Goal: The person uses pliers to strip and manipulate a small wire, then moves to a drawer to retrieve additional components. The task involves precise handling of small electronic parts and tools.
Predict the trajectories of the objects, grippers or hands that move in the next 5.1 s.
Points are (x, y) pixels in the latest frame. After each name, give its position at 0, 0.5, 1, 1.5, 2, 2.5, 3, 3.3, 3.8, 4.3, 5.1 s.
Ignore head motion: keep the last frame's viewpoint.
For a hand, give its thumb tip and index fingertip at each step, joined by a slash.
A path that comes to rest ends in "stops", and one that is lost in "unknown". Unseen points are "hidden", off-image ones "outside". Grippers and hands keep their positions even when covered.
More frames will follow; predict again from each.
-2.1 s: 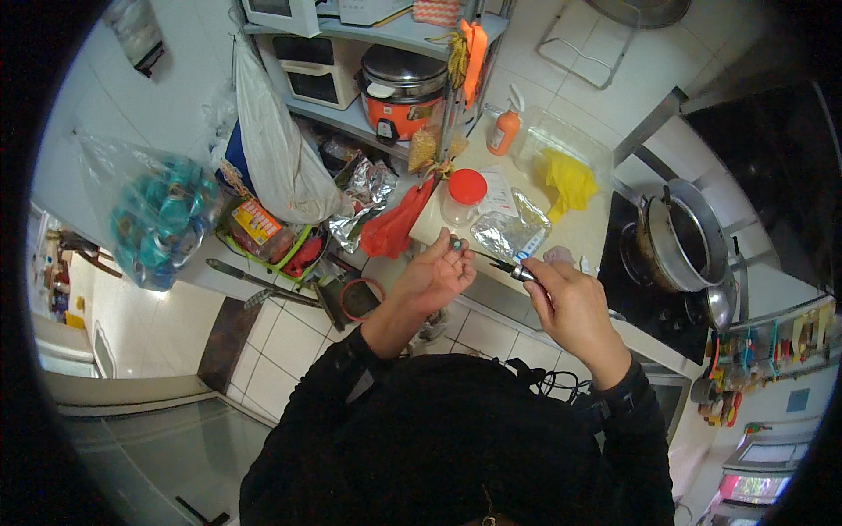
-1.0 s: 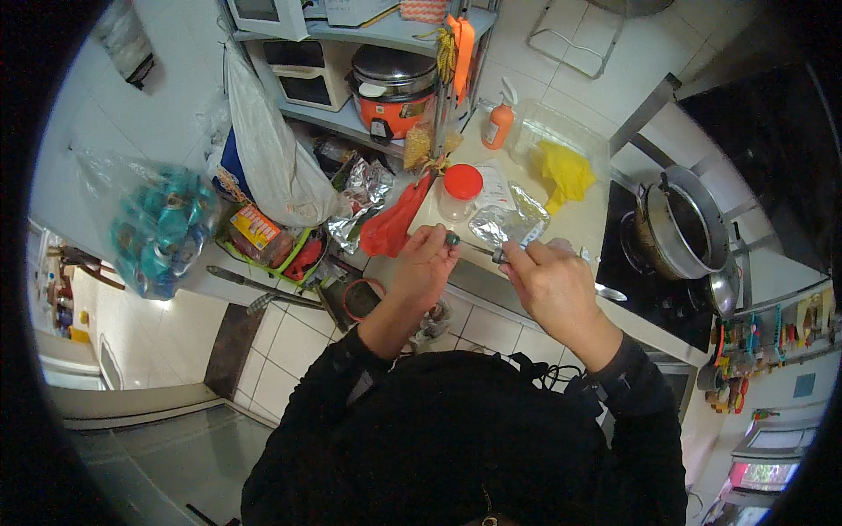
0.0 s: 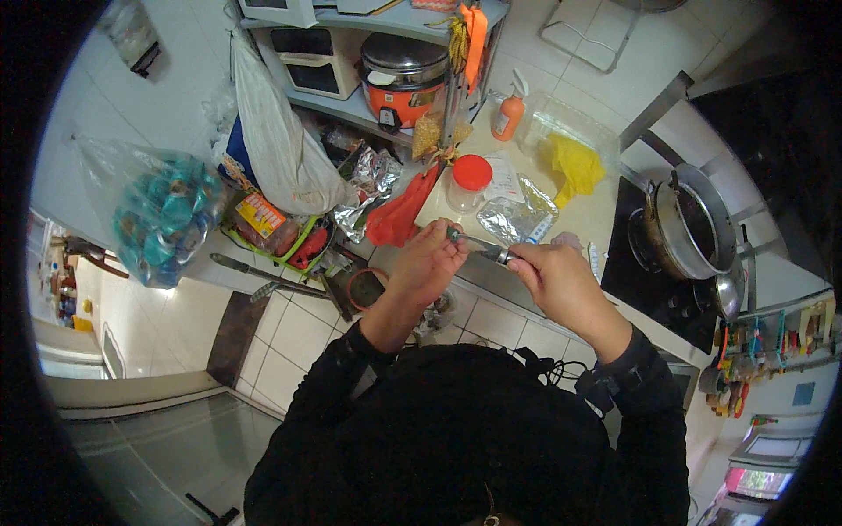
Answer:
double-ended metal knife tool: (518, 262) (521, 261) (526, 257) (516, 273) (510, 276) (511, 275) (517, 276) (522, 279) (525, 271) (514, 280) (523, 281)
small dark green pen-like part: (453, 235) (455, 238) (455, 250) (455, 254) (452, 250) (452, 256) (453, 263) (455, 275) (456, 271) stops
left hand: (436, 221)/(446, 223) (439, 223)/(446, 223) (445, 228)/(450, 232) (445, 235)/(453, 234) (449, 233)/(452, 242) (451, 254)/(452, 254) (448, 253)/(458, 268) (454, 264)/(457, 282) (463, 267)/(464, 267) (454, 266)/(450, 269) (460, 255)/(450, 284)
right hand: (511, 268)/(514, 259) (509, 270)/(516, 252) (517, 268)/(514, 249) (507, 275)/(505, 266) (505, 276)/(502, 289) (508, 279)/(505, 274) (511, 282)/(511, 268) (518, 290)/(519, 271) (523, 278)/(526, 266) (511, 284)/(509, 277) (519, 288)/(521, 273)

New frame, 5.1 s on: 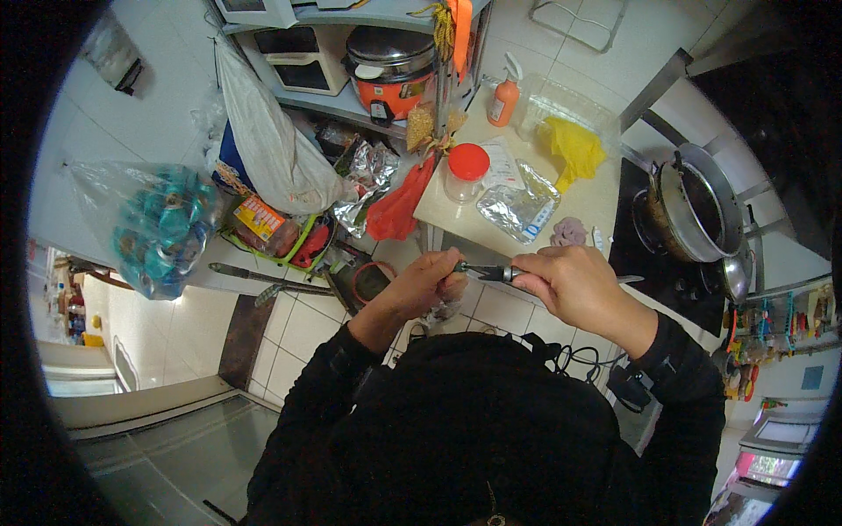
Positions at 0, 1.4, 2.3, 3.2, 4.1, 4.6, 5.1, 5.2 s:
double-ended metal knife tool: (524, 275) (526, 278) (530, 272) (501, 242) (491, 244) (515, 268) (531, 270) (531, 269)
small dark green pen-like part: (460, 267) (462, 256) (460, 254) (465, 266) (435, 255) (438, 253) (450, 271) (450, 274)
left hand: (458, 250)/(449, 281) (465, 266)/(467, 255) (455, 261)/(462, 250) (461, 274)/(463, 254) (432, 261)/(442, 247) (435, 264)/(438, 247) (444, 269)/(453, 258) (446, 271)/(455, 266)
right hand: (519, 284)/(521, 267) (527, 283)/(525, 276) (533, 271)/(524, 280) (472, 260)/(472, 264) (477, 260)/(488, 257) (512, 278)/(511, 256) (518, 288)/(501, 255) (515, 291)/(500, 257)

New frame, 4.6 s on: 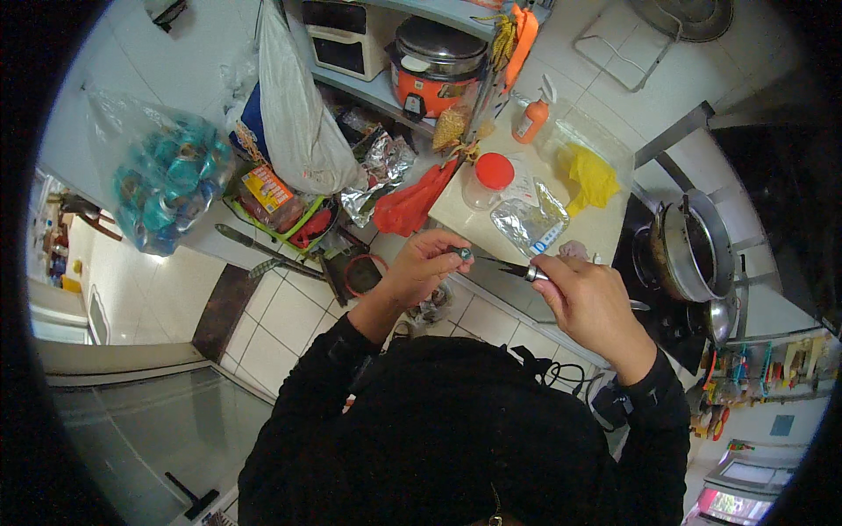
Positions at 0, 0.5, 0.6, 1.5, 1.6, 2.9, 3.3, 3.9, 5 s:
double-ended metal knife tool: (542, 276) (557, 279) (560, 277) (581, 281) (583, 282) (555, 270) (569, 264) (587, 270) (523, 230)
small dark green pen-like part: (462, 252) (472, 271) (472, 274) (471, 303) (471, 301) (473, 258) (470, 255) hidden (469, 240)
left hand: (456, 263)/(463, 247) (467, 268)/(477, 259) (469, 271)/(477, 267) (465, 311)/(466, 313) (468, 311)/(468, 312) (473, 263)/(479, 252) (475, 258)/(488, 250) (432, 274)/(432, 272) (469, 250)/(474, 239)
right hand: (538, 285)/(540, 264) (544, 295)/(535, 261) (544, 296)/(536, 263) (548, 316)/(549, 290) (551, 320)/(553, 295) (548, 284)/(548, 256) (568, 279)/(573, 249) (580, 277)/(586, 256) (517, 211)/(522, 200)

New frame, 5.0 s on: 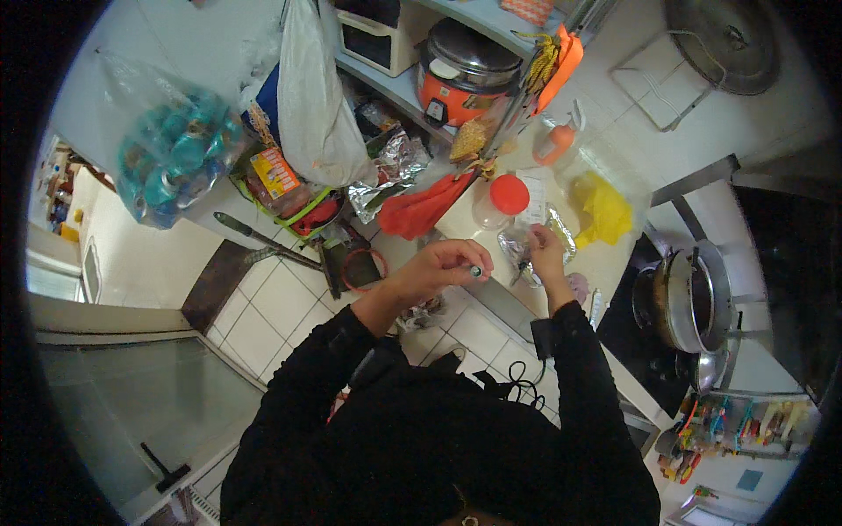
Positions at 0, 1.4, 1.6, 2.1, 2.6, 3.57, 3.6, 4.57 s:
small dark green pen-like part: (474, 271) hidden (416, 274) (422, 316) (474, 297) (510, 300) (508, 300) (503, 310)
small white squeeze tube: (596, 306) (596, 306) (592, 307) (583, 308) (606, 293) (536, 321) (533, 321) (523, 333)
small white tube cap: hidden hidden hidden hidden (611, 285) (572, 326) (569, 326) (559, 351)
left hand: (472, 281)/(479, 271) (450, 293)/(470, 283) (424, 279)/(437, 291) (434, 315)/(435, 321) (492, 301)/(490, 305) (522, 329)/(516, 312) (519, 330)/(514, 313) (509, 331)/(516, 309)
right hand: (526, 237)/(532, 226) (473, 310)/(463, 292) (586, 296)/(586, 296) (594, 296)/(599, 290) (602, 295)/(610, 282) (554, 332)/(570, 312) (553, 333)/(568, 313) (543, 357)/(557, 339)

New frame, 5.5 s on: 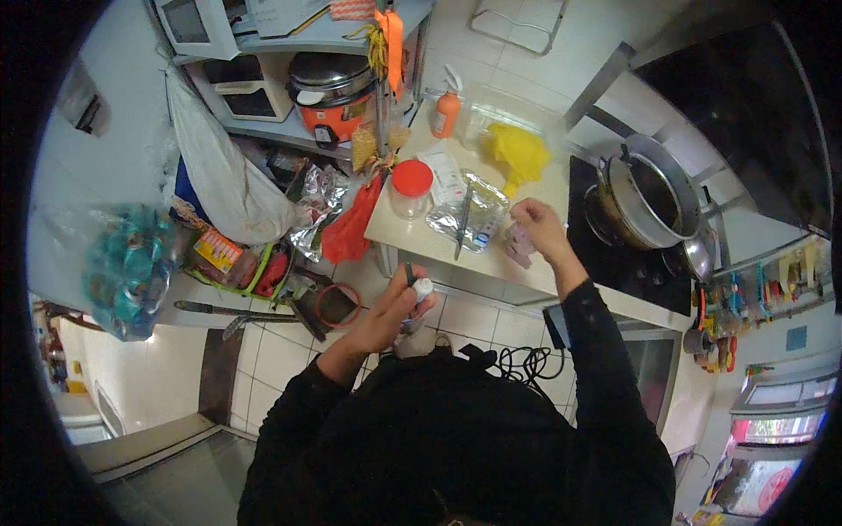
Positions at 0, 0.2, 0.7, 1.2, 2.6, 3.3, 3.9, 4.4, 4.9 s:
double-ended metal knife tool: (463, 221) (463, 221) (486, 186) (414, 258) (397, 293) (385, 319) (442, 251) (562, 262) (562, 274)
small dark green pen-like part: (409, 275) (383, 277) (330, 282) (349, 289) (352, 314) (352, 274) (352, 248) hidden hidden
small white squeeze tube: (418, 297) (401, 298) (343, 285) (362, 295) (371, 315) (337, 301) (364, 258) (448, 252) hidden
left hand: (416, 294)/(429, 282) (396, 295)/(409, 287) (335, 286)/(349, 274) (360, 300)/(377, 293) (365, 325)/(379, 310) (326, 304)/(319, 281) (358, 253)/(369, 242) (450, 241)/(461, 240) (460, 225)/(463, 211)
right hand: (503, 220)/(504, 220) (468, 219)/(475, 221) (483, 185)/(487, 175) (446, 259)/(418, 241) (443, 299)/(400, 272) (411, 323)/(406, 327) (452, 263)/(444, 246) (556, 277)/(554, 259) (551, 287)/(552, 272)

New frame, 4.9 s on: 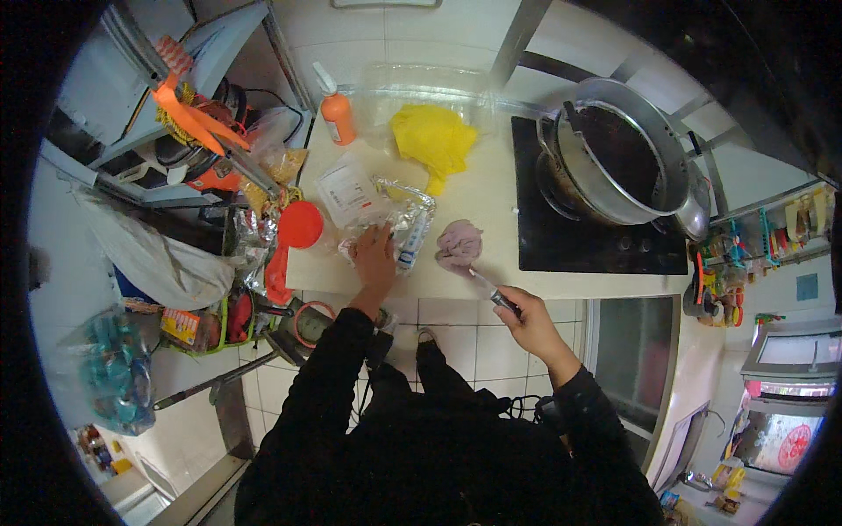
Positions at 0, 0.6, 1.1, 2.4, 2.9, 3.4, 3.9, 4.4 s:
double-ended metal knife tool: (503, 301) (430, 288) (404, 335) (377, 338) (380, 339) stops
left hand: (387, 242)/(386, 225) (363, 321)/(369, 319) (344, 390)/(353, 393) (354, 334)/(351, 335) (359, 331)/(359, 331) (360, 332)/(364, 329) (363, 331)/(368, 336) (365, 334)/(372, 332)
right hand: (496, 311)/(496, 291) (430, 298)/(419, 277) (405, 344)/(400, 336) (375, 342)/(373, 334) (377, 343)/(375, 335) (379, 347)/(378, 344) stops

